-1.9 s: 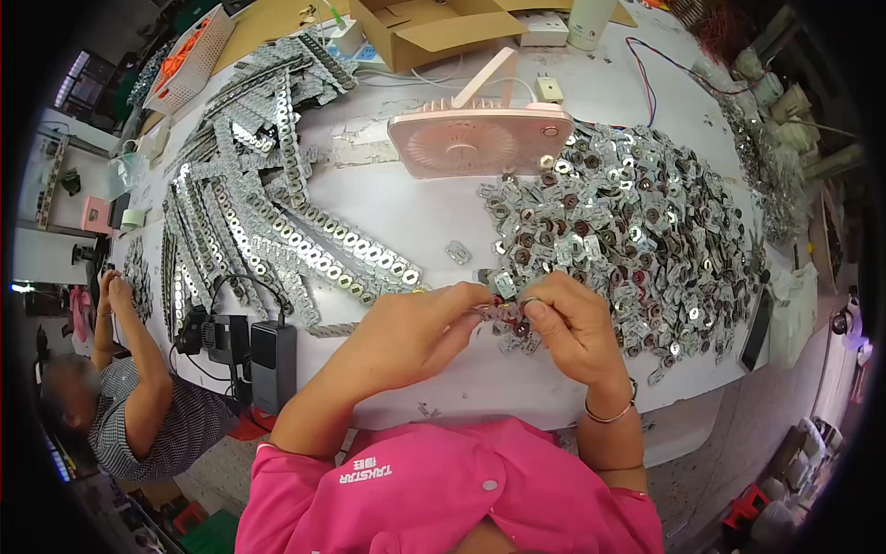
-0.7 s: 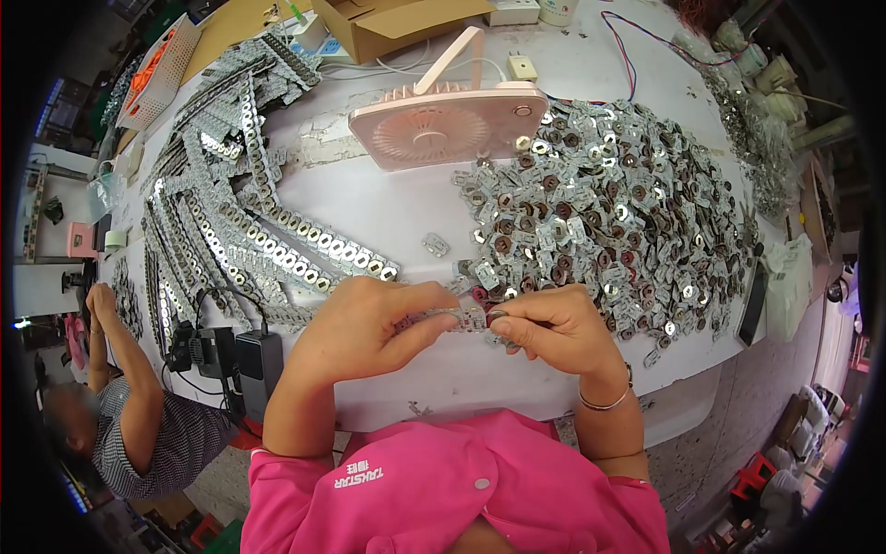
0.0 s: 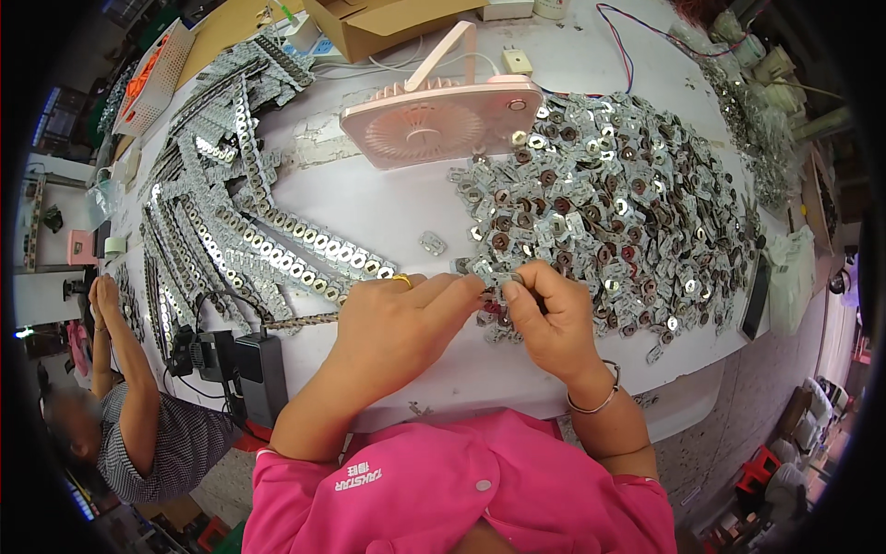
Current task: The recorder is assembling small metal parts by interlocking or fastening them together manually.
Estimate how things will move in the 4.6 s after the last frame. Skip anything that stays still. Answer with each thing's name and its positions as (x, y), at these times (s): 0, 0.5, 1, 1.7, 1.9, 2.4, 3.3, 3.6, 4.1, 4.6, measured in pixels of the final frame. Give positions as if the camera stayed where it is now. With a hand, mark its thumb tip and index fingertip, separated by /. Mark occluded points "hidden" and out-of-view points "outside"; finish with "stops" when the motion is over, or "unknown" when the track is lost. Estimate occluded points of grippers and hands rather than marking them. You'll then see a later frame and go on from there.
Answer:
stamped metal parts strip: (485, 289) (497, 284) (456, 303) (452, 317) (460, 322) (482, 278) (460, 325) (483, 287) (489, 282) (467, 311)
left hand: (464, 304)/(470, 289) (477, 299)/(483, 281) (453, 315)/(457, 300) (453, 330)/(454, 322) (462, 333)/(468, 323) (467, 292)/(469, 274) (454, 339)/(453, 338) (464, 300)/(466, 286) (463, 300)/(472, 280) (450, 321)/(453, 311)
right hand: (507, 286)/(509, 296) (515, 277)/(514, 291) (505, 310)/(507, 308) (492, 321)/(487, 328) (495, 308)/(490, 323) (505, 286)/(507, 296) (490, 325)/(488, 335) (501, 286)/(501, 294) (508, 280)/(509, 295) (501, 314)/(501, 316)

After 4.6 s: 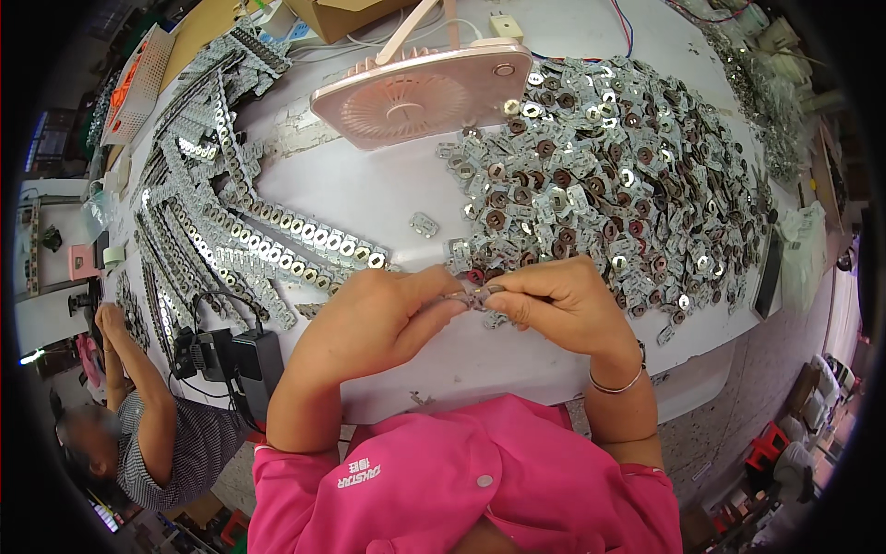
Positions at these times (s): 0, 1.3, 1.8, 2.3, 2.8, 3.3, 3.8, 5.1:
stamped metal parts strip: (464, 296) (489, 258) (452, 308) (482, 260) (491, 258) (457, 289) (469, 280) (455, 298)
left hand: (446, 308)/(450, 296) (464, 277)/(478, 246) (444, 319)/(442, 311) (455, 286)/(460, 270) (464, 283)/(473, 261) (448, 300)/(452, 280) (463, 294)/(458, 273) (446, 307)/(443, 297)
right hand: (500, 299)/(501, 300) (511, 258)/(512, 271) (488, 314)/(490, 323) (497, 270)/(502, 272) (506, 262)/(506, 277) (502, 290)/(508, 292) (499, 272)/(498, 285) (492, 302)/(500, 305)

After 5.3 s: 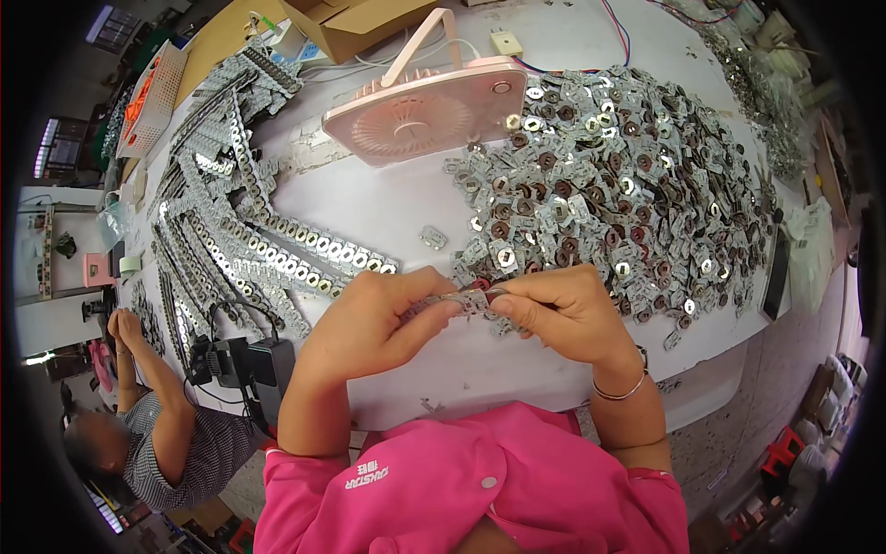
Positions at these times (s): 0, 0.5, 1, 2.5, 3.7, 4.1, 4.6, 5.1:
stamped metal parts strip: (457, 298) (468, 318) (486, 275) (492, 268) (452, 313) (493, 279) (494, 270) (492, 269)
left hand: (451, 312)/(443, 306) (469, 328)/(475, 321) (464, 286)/(466, 267) (477, 286)/(472, 275) (455, 326)/(458, 309) (472, 298)/(476, 282) (474, 285)/(477, 271) (475, 285)/(478, 268)
right hand: (502, 302)/(509, 313) (503, 304)/(499, 327) (509, 280)/(514, 291) (508, 277)/(514, 285) (494, 315)/(498, 332) (510, 279)/(515, 290) (514, 268)/(512, 292) (514, 269)/(519, 295)

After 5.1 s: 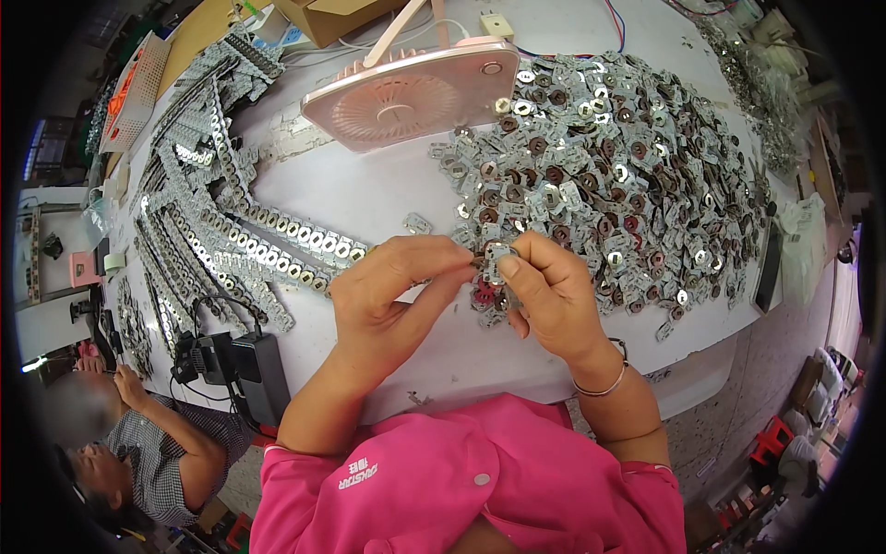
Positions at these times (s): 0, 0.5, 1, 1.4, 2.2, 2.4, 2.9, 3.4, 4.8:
stamped metal parts strip: (480, 259) (437, 269) (432, 284) (475, 262) (451, 271) (442, 270) (443, 277) (443, 277) (453, 277)
left hand: (462, 276)/(466, 258) (451, 280)/(450, 256) (456, 299)/(454, 278) (464, 274)/(465, 258) (457, 281)/(462, 263) (449, 275)/(449, 257) (447, 283)/(436, 263) (457, 289)/(450, 270) (453, 283)/(452, 259)
right hand: (504, 259)/(509, 285) (498, 274)/(499, 264) (503, 276)/(498, 297) (506, 262)/(507, 284) (497, 265)/(497, 262) (492, 275)/(493, 266) (495, 289)/(491, 282) stops

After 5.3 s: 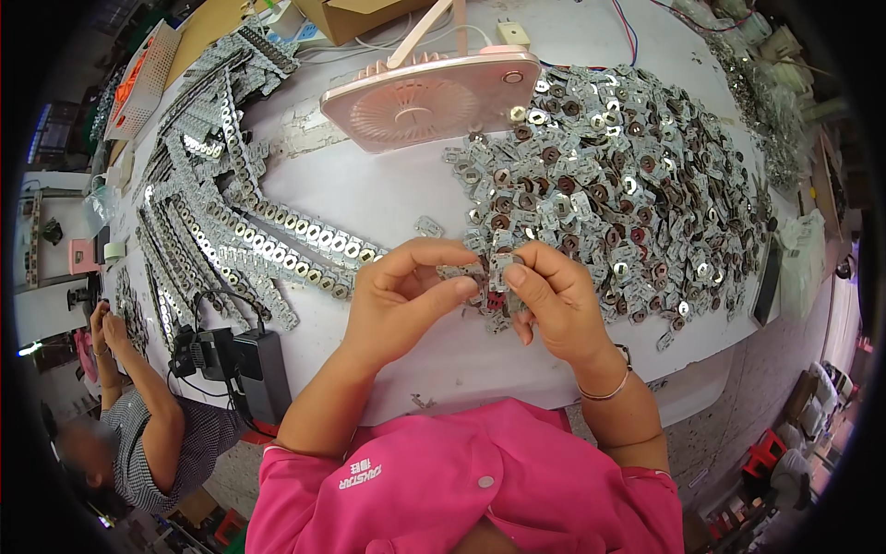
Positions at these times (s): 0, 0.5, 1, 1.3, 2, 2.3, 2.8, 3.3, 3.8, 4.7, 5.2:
stamped metal parts strip: (464, 274) (488, 268) (468, 257) (480, 279) (493, 263) (488, 268) (490, 259) (485, 288) (492, 269) hidden hidden
stamped metal parts strip: (325, 237) (325, 237) (325, 237) (325, 237) (325, 237) (325, 237) (325, 237) (325, 237) (325, 237) (325, 237) (416, 302)
left hand: (465, 289)/(462, 267) (468, 277)/(472, 261) (455, 265)/(456, 243) (458, 279)/(453, 260) (468, 286)/(472, 264) (461, 275)/(467, 262) (467, 273)/(471, 255) (471, 291)/(487, 265) (481, 296)/(475, 270) (336, 264)/(333, 257) (409, 383)/(412, 383)
right hand: (507, 271)/(501, 287) (511, 265)/(507, 284) (506, 270)/(505, 269) (502, 287)/(497, 284) (509, 269)/(503, 283) (503, 274)/(501, 289) (508, 270)/(509, 271) (501, 282)/(491, 294) (507, 261)/(502, 277) (512, 277)/(510, 278) (488, 300)/(473, 313)

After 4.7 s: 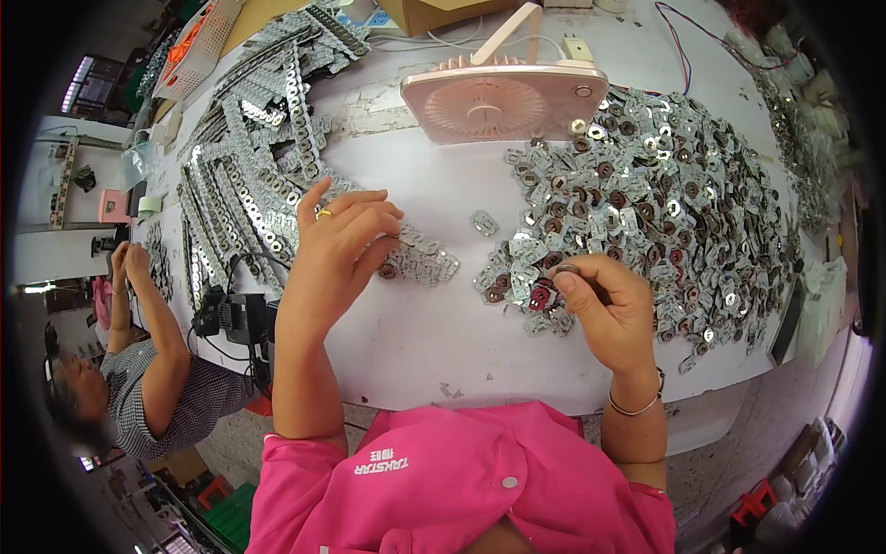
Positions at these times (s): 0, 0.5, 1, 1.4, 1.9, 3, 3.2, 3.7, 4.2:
stamped metal parts strip: (397, 242) (479, 284) (482, 220) stops
stamped metal parts strip: hidden (375, 266) (458, 253) (497, 222) (538, 251) (531, 247) (536, 242) (536, 251) (522, 281)
left hand: (390, 244)/(390, 236) (448, 368)/(454, 367) (395, 322)/(387, 263) (480, 241)/(472, 211) (504, 269)/(506, 248) (510, 261)/(513, 242) (510, 256)/(518, 235) (508, 268)/(522, 244) (512, 292)/(512, 288)
right hand: (560, 278)/(558, 280) (537, 297)/(520, 308) (524, 331)/(533, 322) (508, 358)/(514, 346) (579, 254)/(575, 266) (556, 252)/(555, 266) (560, 248)/(559, 264) (568, 258)/(571, 254) (549, 270)/(538, 286)

